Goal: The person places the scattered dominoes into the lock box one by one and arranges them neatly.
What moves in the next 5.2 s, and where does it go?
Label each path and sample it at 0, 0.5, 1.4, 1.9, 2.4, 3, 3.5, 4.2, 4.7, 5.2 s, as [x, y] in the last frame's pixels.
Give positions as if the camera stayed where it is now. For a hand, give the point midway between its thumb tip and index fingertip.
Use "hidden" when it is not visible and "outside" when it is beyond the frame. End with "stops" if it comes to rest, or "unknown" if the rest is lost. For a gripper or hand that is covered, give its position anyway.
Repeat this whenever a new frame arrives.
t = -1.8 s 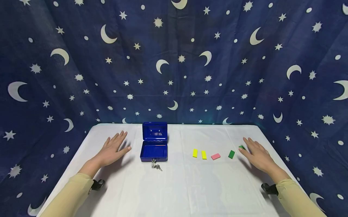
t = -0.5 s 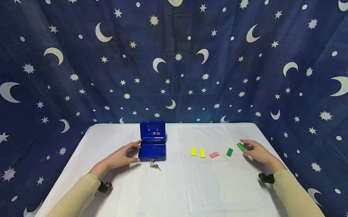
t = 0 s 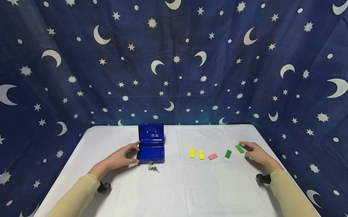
light green domino: [240, 149] [239, 149] [238, 150] [238, 150] [237, 150] [237, 149] [238, 149] [220, 145] [194, 148] [176, 149]
right hand: [245, 150] [243, 150] [241, 151] [241, 151] [241, 151] [242, 151] [242, 150] [223, 146] [197, 149] [179, 150]

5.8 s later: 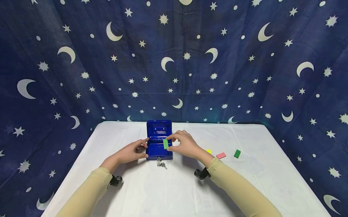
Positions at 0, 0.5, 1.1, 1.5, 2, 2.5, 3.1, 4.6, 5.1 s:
light green domino: [166, 144] [157, 144] [153, 146] [151, 148] stops
right hand: [167, 145] [158, 145] [154, 148] [152, 150] [152, 151] [151, 151] [151, 150] [166, 146] [197, 145]

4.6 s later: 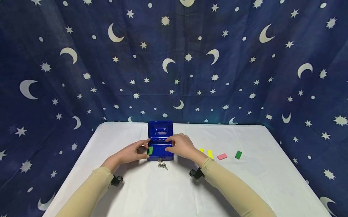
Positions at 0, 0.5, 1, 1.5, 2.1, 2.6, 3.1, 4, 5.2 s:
right hand: [167, 147] [198, 146] [229, 148] [238, 147] [242, 151] [243, 153] stops

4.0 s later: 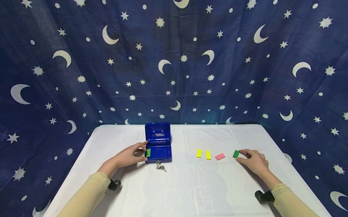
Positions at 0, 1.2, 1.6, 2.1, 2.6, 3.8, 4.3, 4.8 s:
dark green domino: [236, 154] [236, 155] [236, 154] [236, 154] [232, 149] [212, 143] [204, 142] [195, 141]
right hand: [240, 156] [240, 157] [240, 157] [240, 157] [235, 150] [215, 145] [206, 144] [198, 143]

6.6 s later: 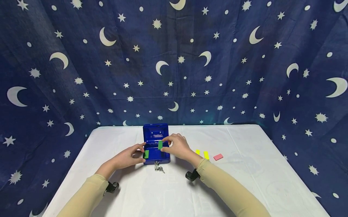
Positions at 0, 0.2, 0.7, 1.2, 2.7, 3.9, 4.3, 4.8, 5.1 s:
dark green domino: [160, 145] [157, 146] [153, 150] [152, 153] [151, 155] stops
right hand: [162, 146] [159, 147] [154, 152] [153, 154] [152, 156] [170, 144] [184, 140] [203, 143] [208, 150]

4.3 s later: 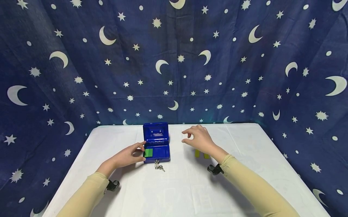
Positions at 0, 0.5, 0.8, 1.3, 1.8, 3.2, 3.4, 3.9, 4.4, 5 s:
right hand: [183, 138] [202, 141] [207, 147] [216, 156] [220, 158] [219, 154] [219, 154] [219, 155] [219, 155] [218, 151]

